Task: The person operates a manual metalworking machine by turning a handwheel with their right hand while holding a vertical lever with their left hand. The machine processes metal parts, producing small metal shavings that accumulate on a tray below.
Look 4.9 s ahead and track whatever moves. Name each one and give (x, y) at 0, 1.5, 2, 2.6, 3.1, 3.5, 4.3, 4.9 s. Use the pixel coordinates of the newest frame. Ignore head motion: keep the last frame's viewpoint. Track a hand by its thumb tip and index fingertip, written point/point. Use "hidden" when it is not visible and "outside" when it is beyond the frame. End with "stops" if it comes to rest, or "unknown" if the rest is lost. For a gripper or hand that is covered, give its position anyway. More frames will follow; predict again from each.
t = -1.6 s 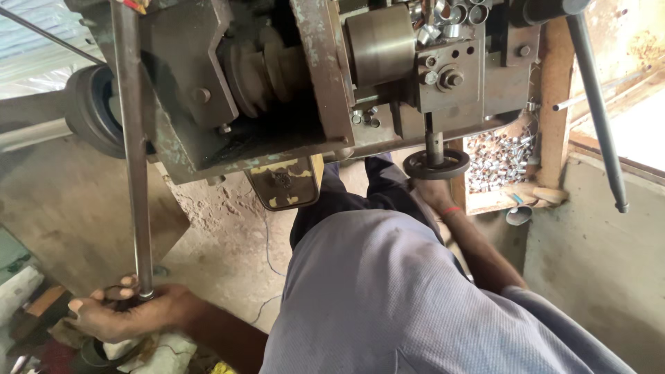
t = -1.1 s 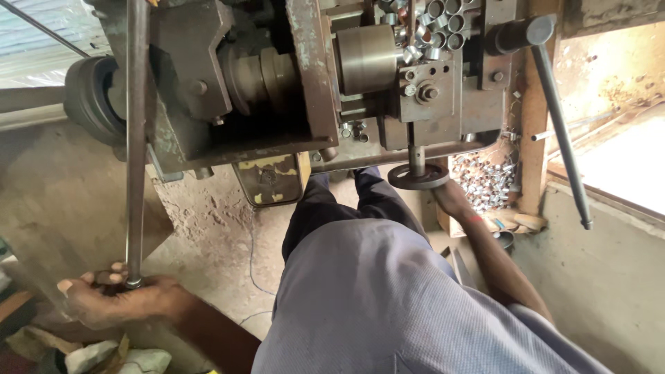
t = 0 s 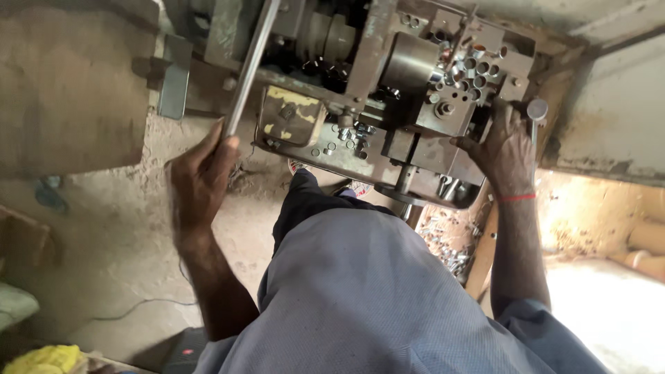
long steel lever: (250, 69) (250, 82) (249, 83) (260, 74) (268, 60) (267, 55) (262, 43) (261, 31)
bunch of small metal rings: (473, 71) (455, 58) (451, 51) (466, 53) (483, 55) (484, 55) hidden hidden
left hand: (229, 143)/(222, 122) (241, 148)/(229, 128) (243, 149)/(226, 130) (246, 147)/(237, 128) (254, 142)/(240, 124) (249, 142)/(237, 125) (241, 145)/(228, 131) (239, 143)/(232, 131)
right hand: (453, 145)/(496, 100) (469, 70)/(465, 37) (450, 69)/(464, 39) (448, 66)/(447, 50) (450, 58)/(445, 53) (455, 50)/(452, 43) (532, 20)/(522, 24) (476, 91)/(469, 88)

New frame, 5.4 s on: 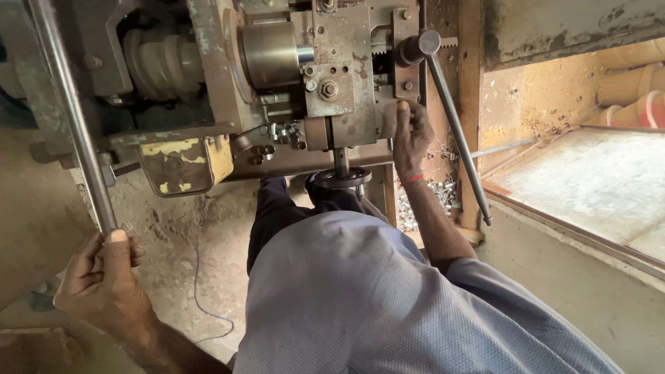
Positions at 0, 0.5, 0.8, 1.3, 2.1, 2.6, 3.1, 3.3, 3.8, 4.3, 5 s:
long steel lever: (73, 116) (72, 131) (88, 152) (91, 151) (88, 150) (96, 158) (96, 161) (94, 159) (94, 148) (97, 138) (86, 137)
left hand: (116, 237)/(113, 231) (114, 247)/(110, 241) (120, 248)/(116, 240) (122, 241)/(109, 233) (120, 248)/(107, 240) (122, 242)/(106, 237) (118, 239)/(104, 232) (119, 241)/(103, 233) (137, 243)/(128, 233) (139, 247)/(122, 212) (147, 241)/(128, 215)
right hand: (404, 106)/(401, 103) (420, 38)/(461, 16) (461, 22)/(435, 10) (465, 24)/(442, 9) (380, 49)/(383, 28) (390, 93)/(387, 78) (293, 152)/(275, 137) (280, 131)/(273, 106) (279, 132)/(272, 97) (261, 86)/(259, 57) (285, 200)/(283, 192)

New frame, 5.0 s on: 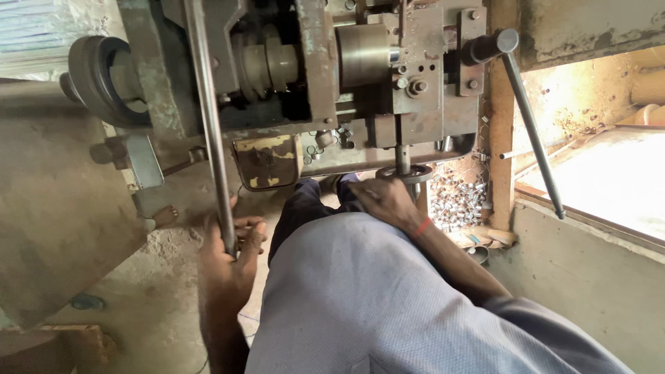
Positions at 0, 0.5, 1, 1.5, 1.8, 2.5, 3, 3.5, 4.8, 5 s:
long steel lever: (210, 123) (217, 135) (175, 149) (160, 125) (148, 118) (122, 125) (124, 131) hidden (127, 124) (128, 124)
left hand: (259, 224)/(237, 199) (210, 256)/(207, 249) (111, 316)/(117, 266) (78, 299)/(80, 271) (59, 284)/(81, 269) (71, 265)/(44, 264) (58, 270)/(25, 268) unknown
right hand: (354, 191)/(351, 183) (427, 216)/(412, 225) (415, 193)/(417, 190) (379, 190)/(378, 180) (376, 186)/(376, 177) (370, 177)/(371, 170) (415, 190)/(409, 191) (413, 193)/(412, 189) (451, 169)/(426, 200) (420, 183)/(406, 202)

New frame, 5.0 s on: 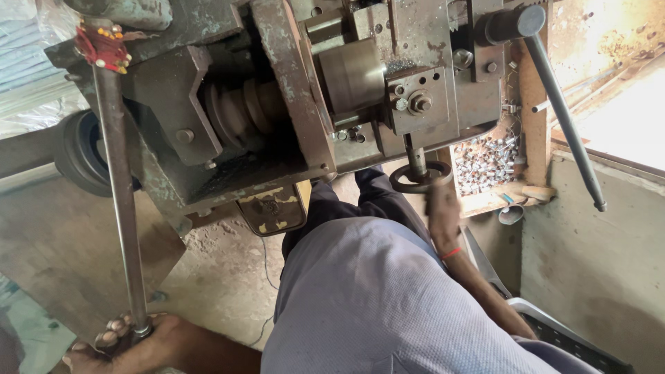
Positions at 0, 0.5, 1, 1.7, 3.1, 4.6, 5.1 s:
left hand: (67, 366)/(89, 341) (68, 368)/(78, 342) (107, 343)/(74, 357) (103, 345)/(69, 357) (98, 360)/(69, 362) (80, 367)/(69, 346) (100, 347)/(68, 352)
right hand: (435, 181)/(421, 198) (414, 203)/(407, 202) (398, 189)/(394, 182) (459, 175)/(431, 186) (420, 183)/(419, 174) (457, 168)/(433, 180) (435, 187)/(424, 198)

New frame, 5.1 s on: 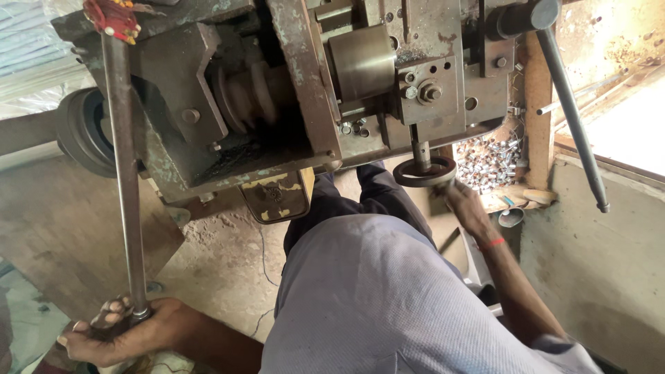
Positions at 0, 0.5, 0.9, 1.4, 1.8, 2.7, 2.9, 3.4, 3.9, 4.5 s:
left hand: (100, 324)/(67, 327) (89, 333)/(65, 329) (100, 316)/(60, 329) (102, 315)/(63, 332) (102, 319)/(65, 326) (105, 322)/(69, 332) (90, 327)/(66, 322) (101, 316)/(62, 331) (78, 349)/(82, 317) (105, 309)/(61, 329)
right hand: (441, 183)/(429, 194) (406, 181)/(407, 182) (413, 177)/(409, 174) (473, 161)/(449, 186) (453, 165)/(438, 182) (418, 177)/(417, 176) (414, 192)/(407, 197) (431, 177)/(417, 189) (474, 160)/(453, 190) (446, 180)/(438, 183)

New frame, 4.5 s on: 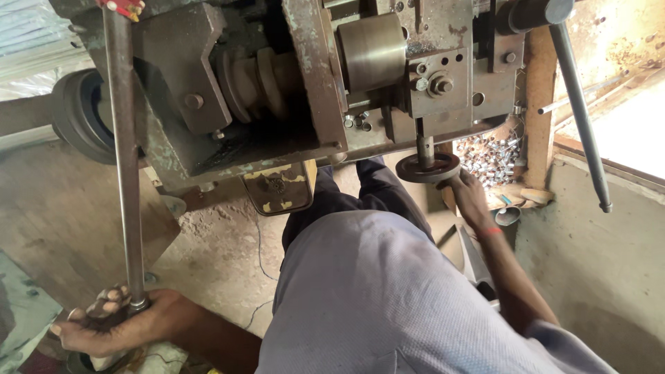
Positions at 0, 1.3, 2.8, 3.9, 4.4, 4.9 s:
left hand: (103, 303)/(58, 324) (94, 314)/(57, 322) (79, 327)/(52, 328) (99, 307)/(58, 323) (102, 304)/(59, 325) (105, 318)/(73, 326)
right hand: (447, 178)/(440, 181) (474, 161)/(442, 165) (403, 178)/(405, 186) (475, 157)/(447, 182) (421, 170)/(418, 169) (424, 173)/(418, 169)

